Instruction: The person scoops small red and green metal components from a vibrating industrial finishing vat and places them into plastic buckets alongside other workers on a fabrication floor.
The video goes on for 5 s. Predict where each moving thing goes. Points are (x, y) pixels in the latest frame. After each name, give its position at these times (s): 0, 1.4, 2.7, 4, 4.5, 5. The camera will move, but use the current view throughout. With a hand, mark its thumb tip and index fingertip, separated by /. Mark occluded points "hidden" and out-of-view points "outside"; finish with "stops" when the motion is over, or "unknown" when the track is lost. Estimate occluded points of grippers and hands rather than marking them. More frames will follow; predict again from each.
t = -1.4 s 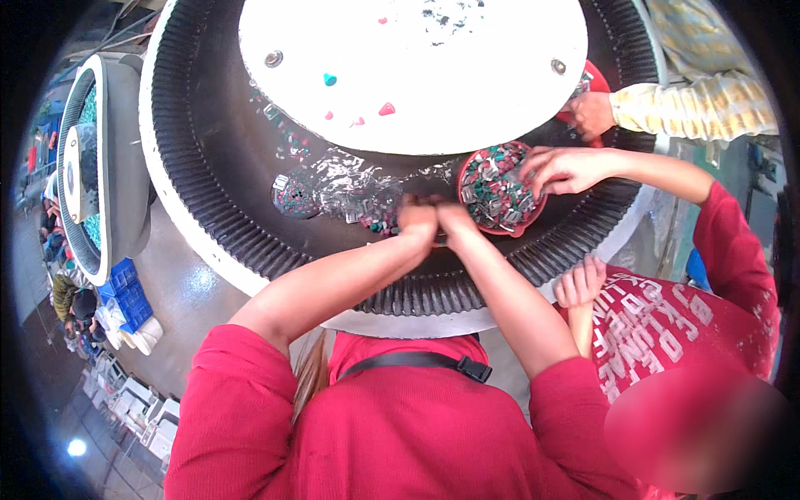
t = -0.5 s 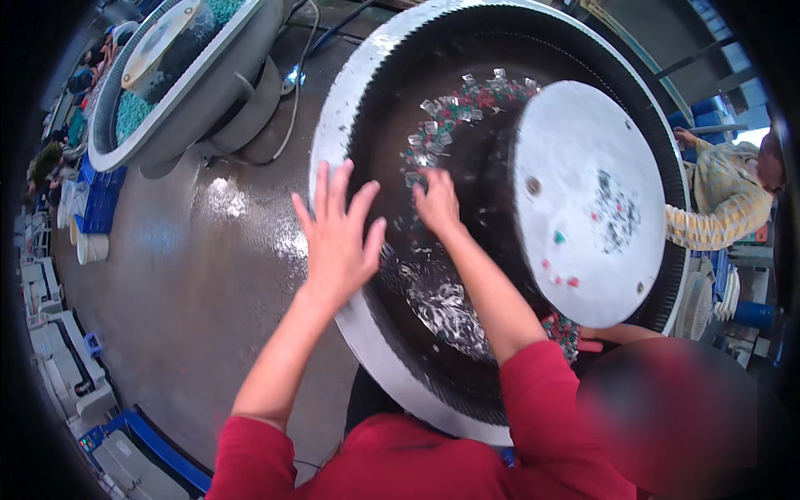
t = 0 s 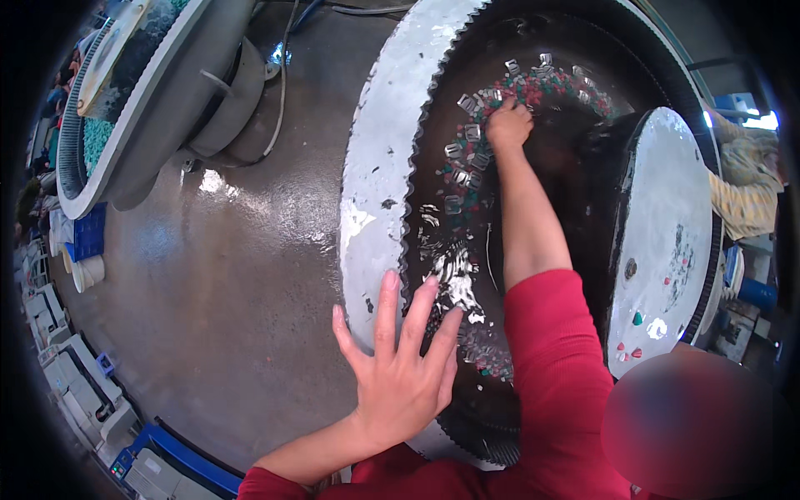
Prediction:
handful of silver metal buckles: (502, 101) (484, 96) (444, 309) (680, 431) (694, 440) (708, 329)
left hand: (440, 350)/(451, 319) (443, 352)/(452, 321) (417, 321)/(423, 301) (382, 305)/(409, 279) (381, 305)/(410, 285) (392, 307)/(411, 283)
right hand: (500, 109)/(512, 100) (485, 100)/(494, 94) (442, 309)/(438, 323) (690, 421)/(682, 424) (703, 433)/(696, 434) (715, 331)/(708, 325)

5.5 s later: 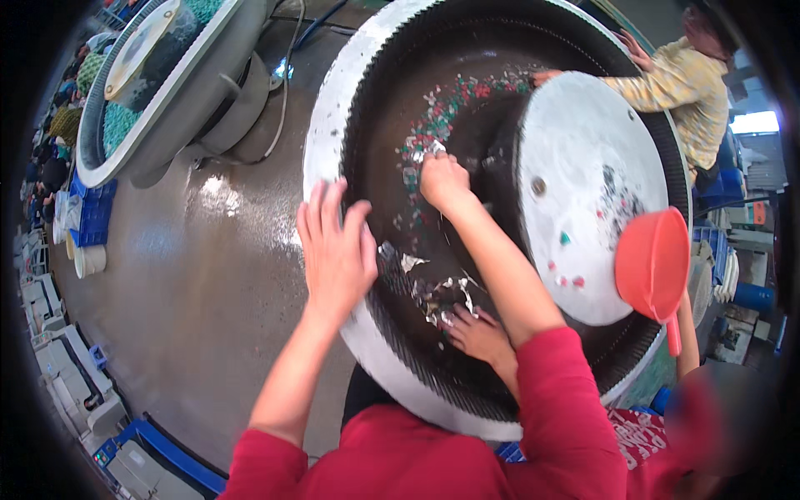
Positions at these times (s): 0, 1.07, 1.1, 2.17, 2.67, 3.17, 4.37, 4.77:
handful of silver metal buckles: (429, 152) hidden hidden (670, 266) hidden hidden hidden hidden
handful of silver metal buckles: hidden hidden hidden (413, 219) (396, 208) (409, 234) (384, 246) (384, 247)
right hand: (431, 172)/(431, 160) (384, 200)/(389, 178) (386, 207)/(389, 184) (681, 244)/(693, 235) (413, 239)/(401, 222) (411, 246)/(409, 239) (382, 255)/(389, 235) (381, 256)/(385, 245)

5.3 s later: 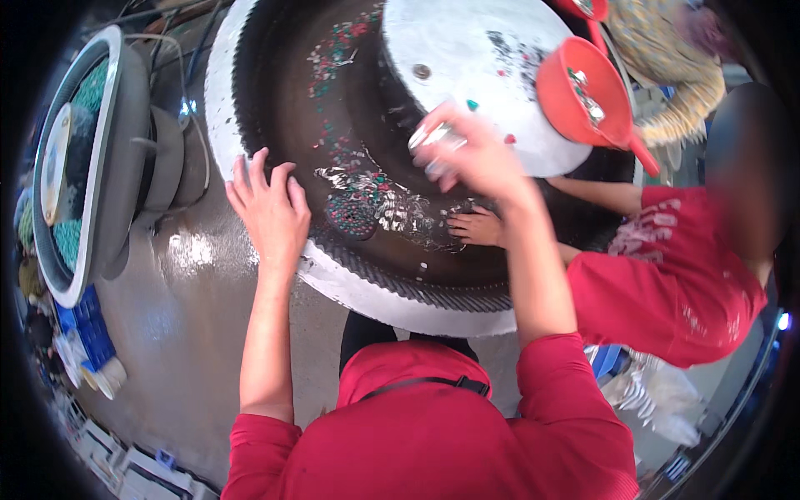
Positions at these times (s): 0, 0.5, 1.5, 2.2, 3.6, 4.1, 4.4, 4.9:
left hand: (293, 178)/(293, 164) (288, 180)/(289, 168) (277, 160)/(279, 152) (338, 326)/(327, 320) (629, 251)/(625, 245) (571, 316)/(565, 319) (608, 253)/(602, 249) (598, 276)/(593, 275)
right hand: (435, 148)/(436, 138) (508, 195)/(509, 189) (479, 295)/(478, 286) (472, 414)/(471, 411) (634, 306)/(633, 303) (652, 213)/(651, 211) (631, 187)/(627, 186) (603, 132)/(602, 126)

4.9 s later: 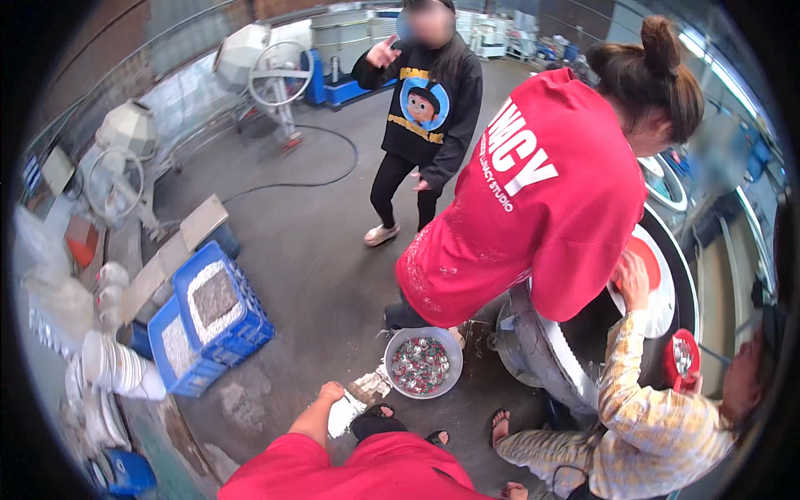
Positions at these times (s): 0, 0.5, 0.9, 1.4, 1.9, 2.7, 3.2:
left hand: (342, 387)/(343, 387) (334, 415)/(336, 420) (335, 381)/(334, 383) (392, 355)/(398, 355) (337, 374)/(337, 377) (272, 229)/(288, 234) (301, 220)/(300, 218)
right hand: (499, 489)/(505, 490) (497, 434)/(496, 431) (480, 464)/(477, 469) outside outside (391, 343)/(388, 339) (404, 194)/(405, 198)

